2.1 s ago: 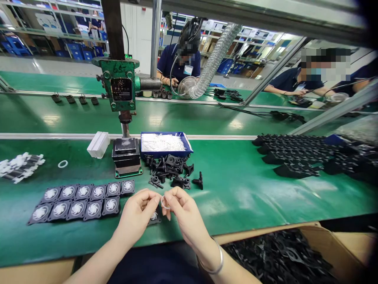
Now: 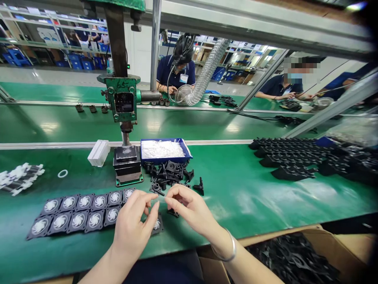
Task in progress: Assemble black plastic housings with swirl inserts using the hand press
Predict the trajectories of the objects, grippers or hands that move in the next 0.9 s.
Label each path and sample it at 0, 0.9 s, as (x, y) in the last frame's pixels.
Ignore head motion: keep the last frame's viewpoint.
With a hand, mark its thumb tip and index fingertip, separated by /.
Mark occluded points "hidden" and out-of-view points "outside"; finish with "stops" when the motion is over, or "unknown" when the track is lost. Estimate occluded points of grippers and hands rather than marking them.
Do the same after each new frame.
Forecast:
thin white sealing ring: (162, 198) (181, 178)
left hand: (155, 203)/(158, 198) (159, 229)/(159, 212)
right hand: (165, 198)/(168, 204) (186, 173)/(185, 182)

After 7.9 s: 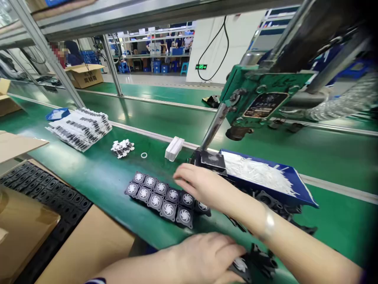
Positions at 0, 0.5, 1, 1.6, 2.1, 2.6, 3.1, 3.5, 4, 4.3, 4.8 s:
black square housing with white swirl insert: (239, 266) hidden hidden (234, 255) (233, 255) (233, 255) (234, 254) (235, 256) (225, 228) stops
thin white sealing ring: hidden hidden hidden (258, 239) (244, 254) (240, 255) (240, 254) hidden hidden hidden hidden
right hand: (178, 181)/(175, 182) (144, 159)/(145, 157) (150, 157)/(152, 159) (265, 242)/(260, 241) (251, 257)/(246, 248) (251, 261)/(244, 250) (247, 269)/(240, 250) (244, 263)/(234, 245) (217, 218)/(210, 217) (202, 214)/(196, 211) (189, 224)/(185, 211)

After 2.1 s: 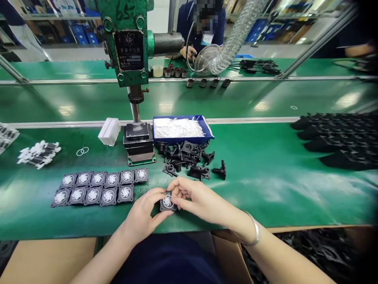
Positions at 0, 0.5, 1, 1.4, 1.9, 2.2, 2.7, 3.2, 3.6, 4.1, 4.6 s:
black square housing with white swirl insert: (168, 203) (168, 203) (169, 202) (169, 203) (157, 187) stops
left hand: (169, 212)/(166, 197) (168, 211)/(166, 200) (168, 210)/(165, 199) (170, 213)/(166, 200) (160, 199)/(156, 186) (153, 211)/(154, 200) (119, 212)/(119, 207) (112, 203)/(105, 193) (108, 201)/(106, 197) (111, 201)/(109, 197) (114, 203)/(110, 199)
right hand: (172, 199)/(169, 194) (175, 201)/(170, 196) (173, 208)/(167, 198) (170, 206)/(165, 196) (142, 185)/(139, 187) (132, 188)/(128, 188) (128, 201)/(123, 193) (115, 204)/(110, 192) (115, 202)/(110, 197) (117, 201)/(117, 196) (116, 205)/(118, 199)

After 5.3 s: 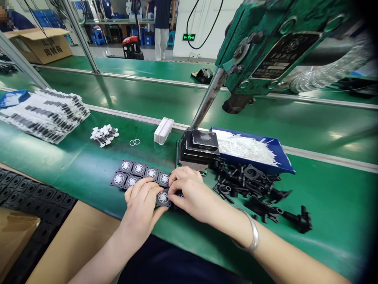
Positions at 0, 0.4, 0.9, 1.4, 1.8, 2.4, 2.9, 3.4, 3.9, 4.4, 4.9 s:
thin white sealing ring: (164, 197) (165, 201) (206, 226) (246, 240) (249, 239) (243, 237) (243, 219) (238, 230) (231, 228) stops
left hand: (164, 201)/(164, 192) (165, 205)/(166, 195) (191, 217)/(201, 220) (223, 230)/(237, 234) (227, 231)/(244, 236) (218, 220)/(231, 239) (227, 225)/(235, 242) (239, 233)/(222, 241) (226, 225)/(218, 235) (227, 223)/(214, 232) (224, 233)/(210, 245)
right hand: (170, 195)/(171, 201) (171, 201)/(172, 206) (206, 226)/(200, 214) (243, 235)/(236, 235) (247, 237)/(241, 235) (247, 227)/(242, 240) (241, 209)/(241, 219) (235, 231)/(234, 235) (231, 227)/(228, 225) (239, 233)/(228, 234) (239, 233)/(236, 239)

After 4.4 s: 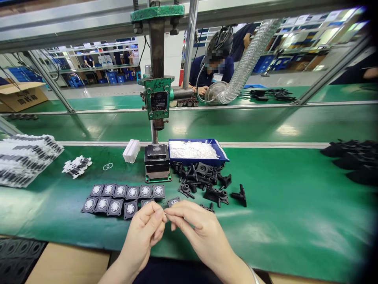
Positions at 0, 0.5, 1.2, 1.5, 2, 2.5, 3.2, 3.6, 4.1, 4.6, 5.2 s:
thin white sealing ring: (165, 212) (168, 212) (153, 208) (136, 207) (127, 208) (126, 207) (131, 208) stops
left hand: (163, 208)/(163, 222) (166, 218)/(162, 234) (146, 203)/(152, 215) (128, 203)/(137, 214) (116, 202)/(127, 209) (112, 209)/(116, 201) (124, 220)/(129, 212) (125, 223)/(131, 214) (124, 226)/(132, 216) (123, 226)/(131, 217) (124, 220)/(121, 205)
right hand: (172, 213)/(163, 215) (174, 214)/(170, 218) (157, 209)/(154, 215) (137, 206)/(134, 207) (127, 202)/(130, 210) (127, 200)/(128, 208) (136, 200)/(134, 201) (140, 205)/(135, 204) (139, 206)/(133, 201) (141, 207)/(137, 203) (177, 201)/(173, 187)

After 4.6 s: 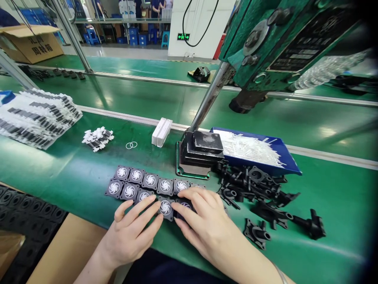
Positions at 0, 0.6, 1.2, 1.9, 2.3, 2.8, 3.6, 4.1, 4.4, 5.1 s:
black square housing with white swirl insert: (224, 219) (224, 219) (229, 225) (215, 221) (213, 220) (201, 213) (206, 220) (239, 248) (261, 267) (253, 247)
black plastic cover with nozzle: (257, 234) (257, 234) (257, 234) (257, 234) (257, 234) (257, 234) (257, 234) (253, 238) (253, 242) (261, 239)
left hand: (152, 225)/(163, 217) (157, 223)/(156, 206) (174, 240)/(173, 230) (169, 232)/(172, 218) (165, 226)/(165, 212) (162, 213)/(154, 174) (188, 271)/(179, 235) (203, 222)/(208, 208) (258, 281)/(251, 236) (244, 262)/(237, 221)
right hand: (182, 213)/(174, 205) (236, 219)/(232, 198) (229, 235)/(229, 212) (210, 228)/(215, 201) (205, 223)/(213, 192) (187, 218)/(195, 180) (260, 245)/(258, 219) (267, 257)/(259, 239) (270, 260)/(261, 245) (279, 246)/(280, 243)

